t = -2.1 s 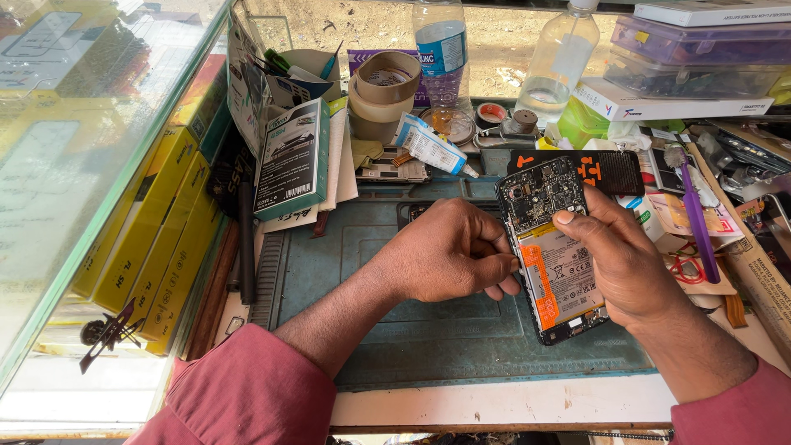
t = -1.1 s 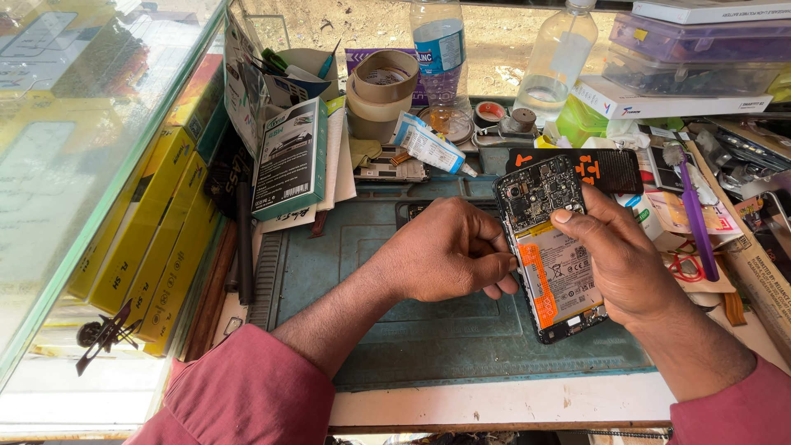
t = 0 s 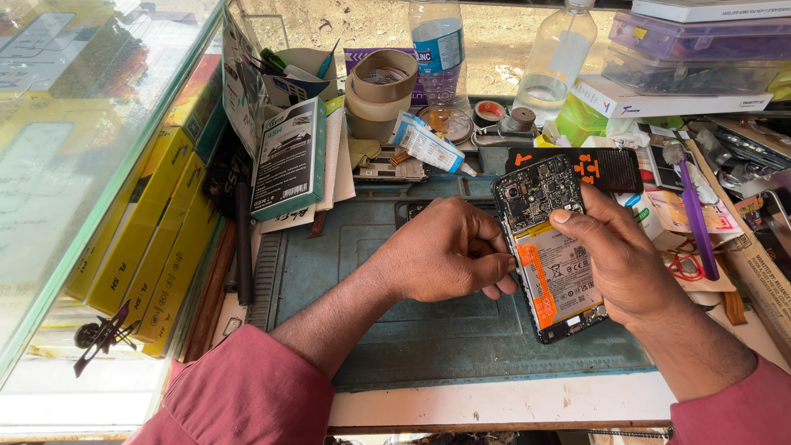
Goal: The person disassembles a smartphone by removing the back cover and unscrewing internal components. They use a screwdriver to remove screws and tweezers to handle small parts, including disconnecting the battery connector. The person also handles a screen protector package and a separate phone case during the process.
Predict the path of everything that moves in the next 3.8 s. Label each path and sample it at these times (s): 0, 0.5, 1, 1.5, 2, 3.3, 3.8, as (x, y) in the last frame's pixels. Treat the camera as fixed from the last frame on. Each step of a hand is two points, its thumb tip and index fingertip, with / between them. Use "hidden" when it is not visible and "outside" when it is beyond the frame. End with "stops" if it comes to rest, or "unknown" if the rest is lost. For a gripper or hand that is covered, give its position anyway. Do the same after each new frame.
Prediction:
opened smartphone with exposed battery: (552, 250) (552, 249) (553, 249) (553, 249) (552, 249) (541, 254) (529, 242)
left hand: (511, 262)/(514, 266) (509, 262)/(513, 268) (509, 262)/(513, 268) (510, 261)/(514, 267) (510, 262)/(516, 266) (526, 250)/(512, 258) (515, 233)/(497, 248)
right hand: (560, 218)/(536, 205) (561, 217)/(539, 207) (563, 219)/(539, 206) (562, 219)/(539, 207) (561, 217)/(538, 202) (554, 222)/(526, 210) (544, 230)/(519, 209)

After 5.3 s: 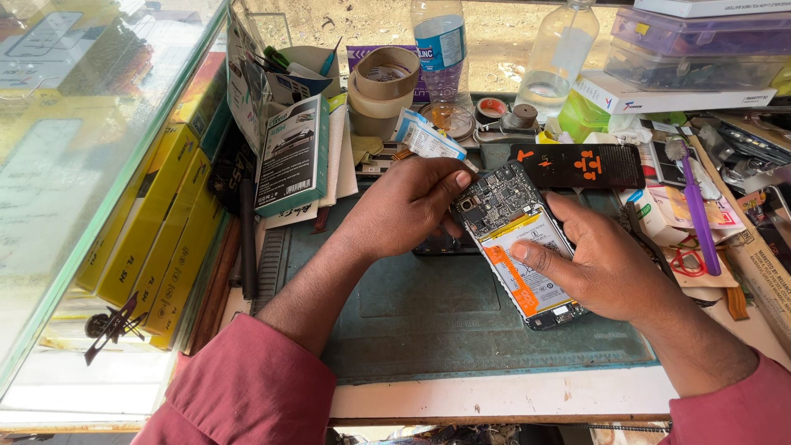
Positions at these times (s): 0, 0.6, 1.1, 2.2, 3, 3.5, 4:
opened smartphone with exposed battery: (519, 245) (515, 245) (515, 248) (518, 279) (482, 307) (481, 307) (487, 310)
left hand: (468, 178)/(474, 187) (470, 177)/(472, 200) (483, 169)/(476, 209) (450, 129)/(457, 182) (482, 196)/(449, 209) (472, 190)/(448, 194) (442, 156)/(427, 159)
right hand: (517, 252)/(507, 213) (515, 248)/(527, 197) (498, 301)/(518, 198) (527, 334)/(487, 230) (493, 358)/(462, 264) (485, 370)/(459, 277) (454, 293)/(457, 283)

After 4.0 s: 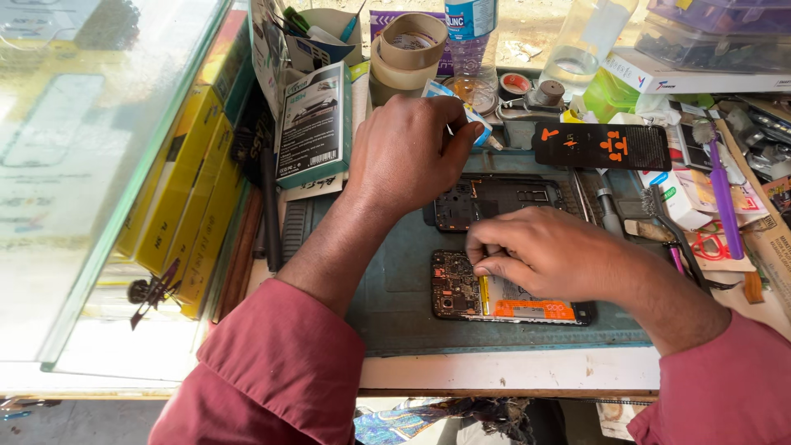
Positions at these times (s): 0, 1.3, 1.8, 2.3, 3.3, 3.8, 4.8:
opened smartphone with exposed battery: (513, 287) (507, 284) (524, 291) (514, 290) (502, 298) (508, 292) (468, 291)
left hand: (476, 127)/(459, 130) (487, 160)/(465, 164) (545, 341)/(554, 249) (527, 335)/(530, 256) (514, 332)/(528, 248) (515, 339)/(548, 229) (515, 274)/(507, 238)
right hand: (480, 269)/(483, 259) (537, 243)/(532, 237) (615, 230)/(615, 215) (685, 280)/(693, 273) (715, 254)/(721, 241) (585, 242)/(589, 243) (568, 273)/(559, 281)

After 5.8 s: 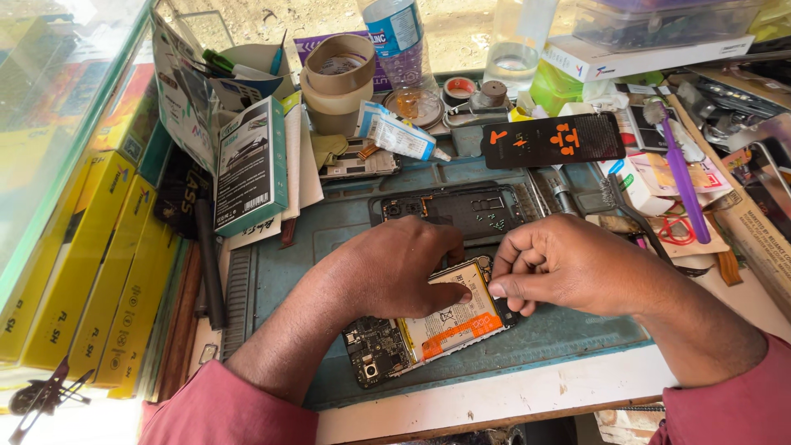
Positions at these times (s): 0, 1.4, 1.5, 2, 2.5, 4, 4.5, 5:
opened smartphone with exposed battery: (428, 323) (435, 320) (435, 321) (438, 325) (443, 332) (458, 325) (462, 325) (463, 318)
left hand: (460, 306)/(451, 263) (471, 306)/(460, 265) (472, 307)/(460, 266) (480, 334)/(461, 258) (482, 351)/(477, 254) (483, 339)/(495, 273) (470, 316)/(486, 266) (483, 349)/(497, 272)
right hand: (493, 291)/(497, 289) (583, 201)/(591, 194) (570, 211)/(574, 205) (609, 230)/(610, 212) (662, 154)/(668, 142) (618, 197)/(613, 184) (652, 191)/(653, 179) (622, 204)/(619, 185)

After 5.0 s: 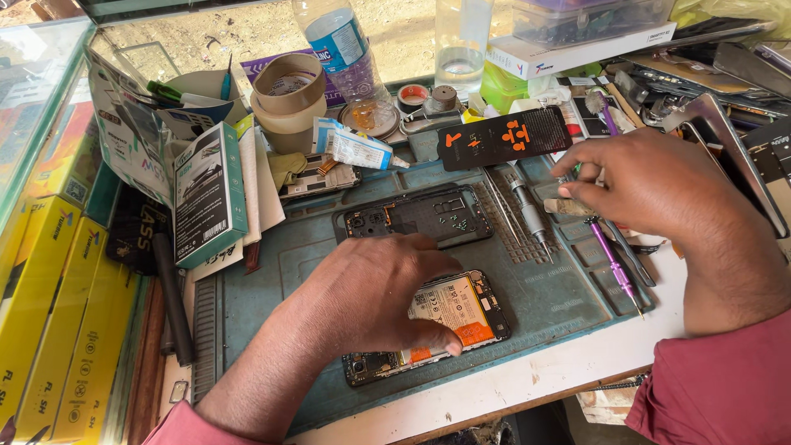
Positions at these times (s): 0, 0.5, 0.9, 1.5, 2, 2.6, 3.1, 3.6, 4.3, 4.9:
opened smartphone with exposed battery: (426, 324) (429, 323) (431, 323) (436, 323) (443, 322) stops
metal tweezers: (502, 208) (502, 208) (501, 198) (526, 188) (643, 193) (718, 322) (611, 379) (598, 398) (596, 408) (581, 421)
left hand: (448, 352)/(456, 274) (451, 368)/(467, 273) (449, 379)/(467, 274) (458, 375)/(461, 278) (460, 368)/(458, 280) (462, 364)/(464, 276) (457, 365)/(458, 283) (462, 372)/(463, 285) (464, 373)/(468, 281) (482, 370)/(465, 285)
right hand: (572, 192)/(569, 175) (524, 204)/(541, 197) (508, 220)/(529, 215) (529, 207)/(547, 203) (657, 203)/(661, 197) (637, 327)/(640, 310) (554, 363)/(562, 341) (539, 369)/(555, 355) (540, 372)/(552, 361) (525, 376)/(541, 365)

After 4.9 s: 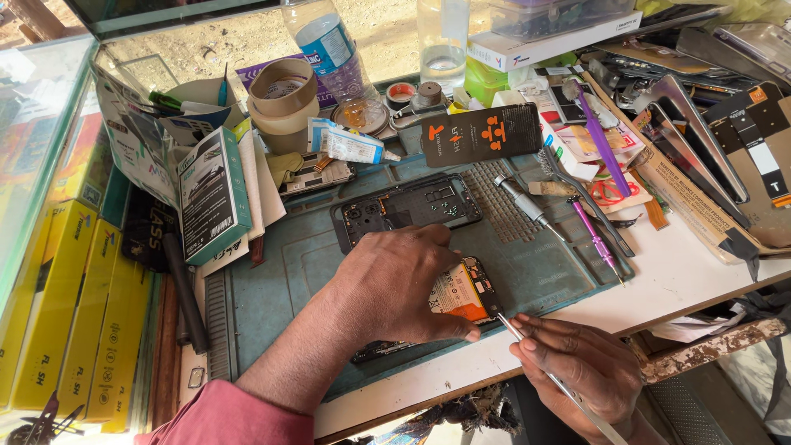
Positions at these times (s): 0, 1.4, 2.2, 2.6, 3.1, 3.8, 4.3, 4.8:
opened smartphone with exposed battery: (438, 302) (454, 293) (423, 324) (423, 324) (423, 324) (417, 316) stops
metal tweezers: (566, 386) (577, 321) (598, 281) (592, 298) (592, 301) (559, 291) (564, 289) (583, 317)
small black phone component: hidden (495, 295) (513, 265) (506, 269) (507, 266) stops
left hand: (471, 342)/(452, 268) (492, 321)/(457, 265) (483, 295)/(482, 275) (474, 278)/(476, 273) (470, 274)/(472, 268) (435, 308)/(432, 268) (436, 311)/(437, 268) (447, 355)/(442, 270)
right hand: (513, 349)/(525, 335) (524, 324)/(527, 284) (540, 270)/(548, 255) (531, 278)/(534, 255) (533, 281)/(536, 255) (517, 274)/(529, 265) (531, 266)/(530, 253) (551, 275)/(540, 253)

